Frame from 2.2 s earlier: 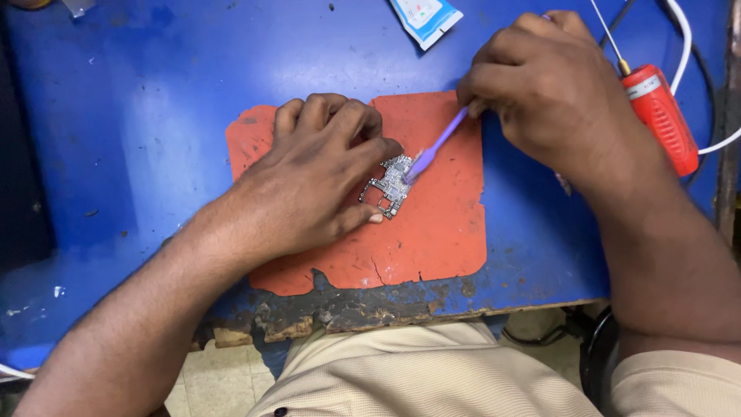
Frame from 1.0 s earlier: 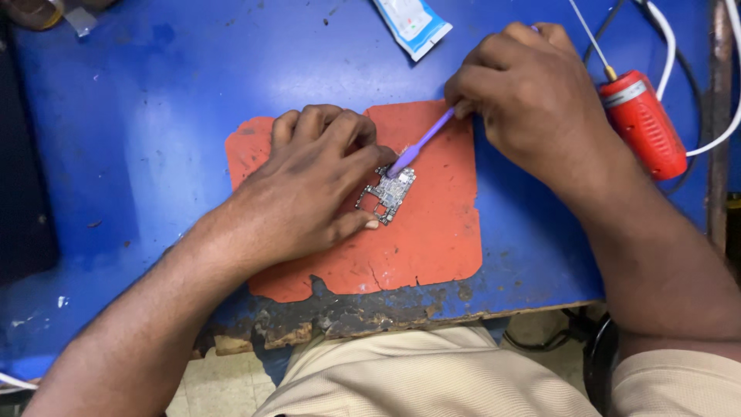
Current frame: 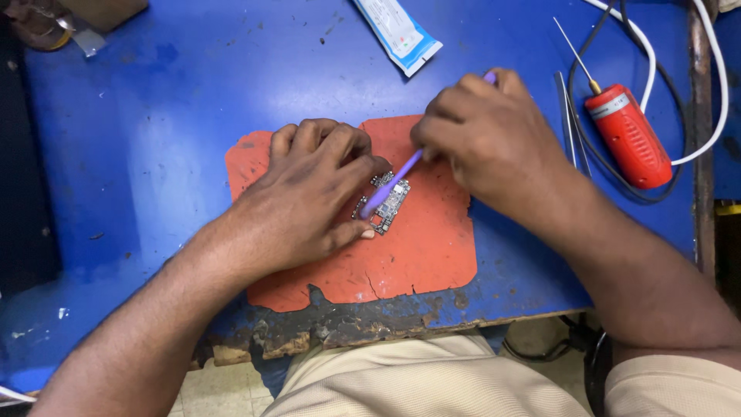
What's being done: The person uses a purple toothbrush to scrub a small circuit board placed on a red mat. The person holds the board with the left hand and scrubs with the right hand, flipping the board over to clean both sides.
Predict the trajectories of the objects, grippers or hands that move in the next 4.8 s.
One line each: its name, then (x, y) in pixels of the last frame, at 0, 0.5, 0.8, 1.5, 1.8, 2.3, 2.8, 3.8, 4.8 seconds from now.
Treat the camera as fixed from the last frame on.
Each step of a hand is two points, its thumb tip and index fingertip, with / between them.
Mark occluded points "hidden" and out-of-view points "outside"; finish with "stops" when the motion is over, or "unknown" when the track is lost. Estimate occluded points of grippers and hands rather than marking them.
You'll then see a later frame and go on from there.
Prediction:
purple toothbrush: (418, 155) (434, 132) (433, 131) (420, 155) (423, 155) (427, 153) (445, 132) (418, 157) (438, 128)
right hand: (451, 132)/(430, 135) (446, 122)/(436, 125) (446, 120)/(440, 125) (451, 131)/(434, 134) (453, 132)/(436, 135) (457, 133)/(439, 135) (457, 136)/(446, 135) (444, 135)/(430, 135) (449, 125)/(446, 125)

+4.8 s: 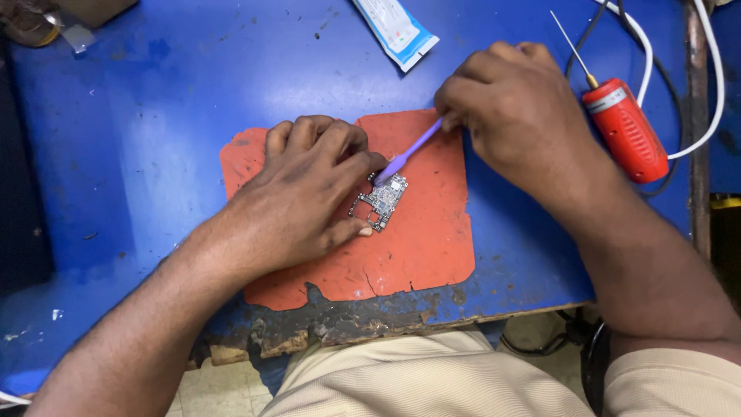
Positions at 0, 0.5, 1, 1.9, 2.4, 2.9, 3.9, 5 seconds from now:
purple toothbrush: (437, 125) (429, 139) (423, 150) (418, 156) (436, 134) (447, 121) (432, 147) (441, 124)
right hand: (447, 122)/(444, 122) (445, 136)/(436, 132) (447, 130)/(438, 129) (452, 130)/(436, 132) (450, 125)/(445, 124) (455, 118)/(457, 119) (460, 135)/(443, 137) (451, 117)/(448, 118)

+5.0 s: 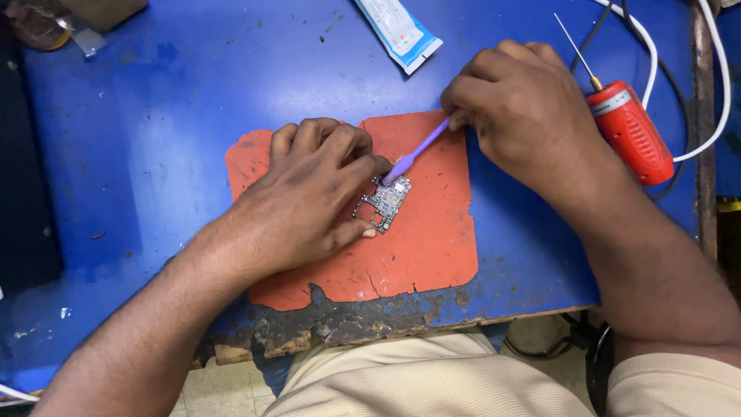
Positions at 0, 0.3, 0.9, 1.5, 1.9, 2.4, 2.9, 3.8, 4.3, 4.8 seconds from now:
purple toothbrush: (443, 125) (440, 128) (450, 126) (450, 127) (427, 157) (451, 127) (433, 156) (429, 147) (420, 154) (440, 127)
right hand: (454, 119)/(450, 119) (453, 126)/(448, 126) (457, 117)/(449, 119) (459, 122)/(453, 119) (466, 143)/(444, 140) (462, 121)/(451, 121) (461, 142)/(437, 140) (459, 139)/(446, 136) (446, 137)/(442, 135) (443, 125)/(447, 120)

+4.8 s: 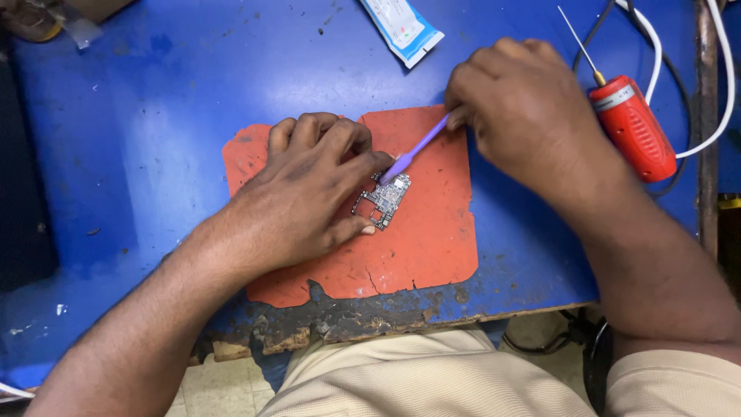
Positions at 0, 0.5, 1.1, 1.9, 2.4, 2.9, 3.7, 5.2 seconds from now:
purple toothbrush: (443, 122) (432, 137) (436, 132) (420, 150) (430, 139) (448, 122) (436, 142) (438, 148)
right hand: (446, 120)/(451, 115) (448, 138)/(445, 133) (451, 136)/(444, 130) (449, 136)/(441, 134) (454, 132)/(445, 131) (455, 122)/(458, 119) (454, 138)/(446, 137) (470, 143)/(452, 141)

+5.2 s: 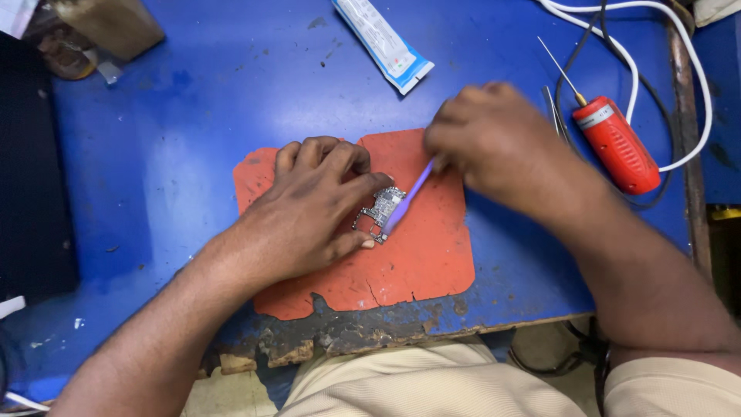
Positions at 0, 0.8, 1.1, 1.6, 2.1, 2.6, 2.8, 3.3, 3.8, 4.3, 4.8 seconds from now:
purple toothbrush: (431, 166) (422, 168) (423, 169) (442, 139) (425, 170) (429, 164) (442, 140) (423, 156) (416, 166) (429, 150) (432, 149)
right hand: (460, 161)/(443, 160) (453, 152)/(437, 152) (455, 159)/(439, 154) (448, 137)/(446, 134) (455, 161)/(437, 159) (457, 150)/(441, 150) (449, 137)/(446, 137) (441, 153)/(432, 150) (438, 151)/(433, 148) stops

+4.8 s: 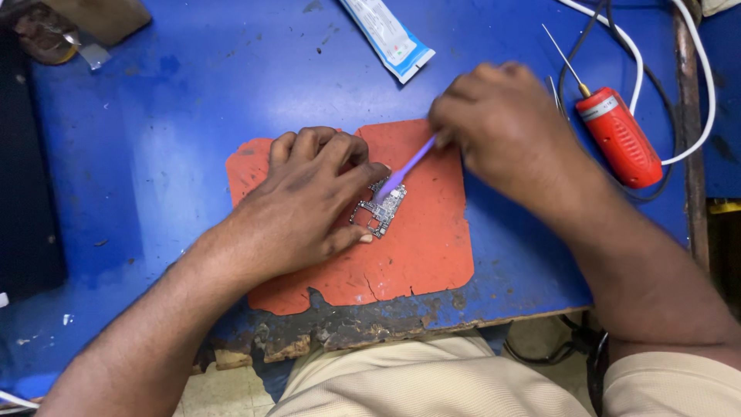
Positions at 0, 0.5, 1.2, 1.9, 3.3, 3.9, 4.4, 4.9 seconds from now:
purple toothbrush: (431, 141) (413, 163) (433, 135) (418, 155) (423, 142) (423, 138) (422, 134) (427, 133)
left hand: (361, 239)/(381, 172) (363, 239)/(383, 170) (365, 239)/(380, 170) (365, 238)/(382, 172) (357, 236)/(379, 167) (355, 233)/(380, 157) stops

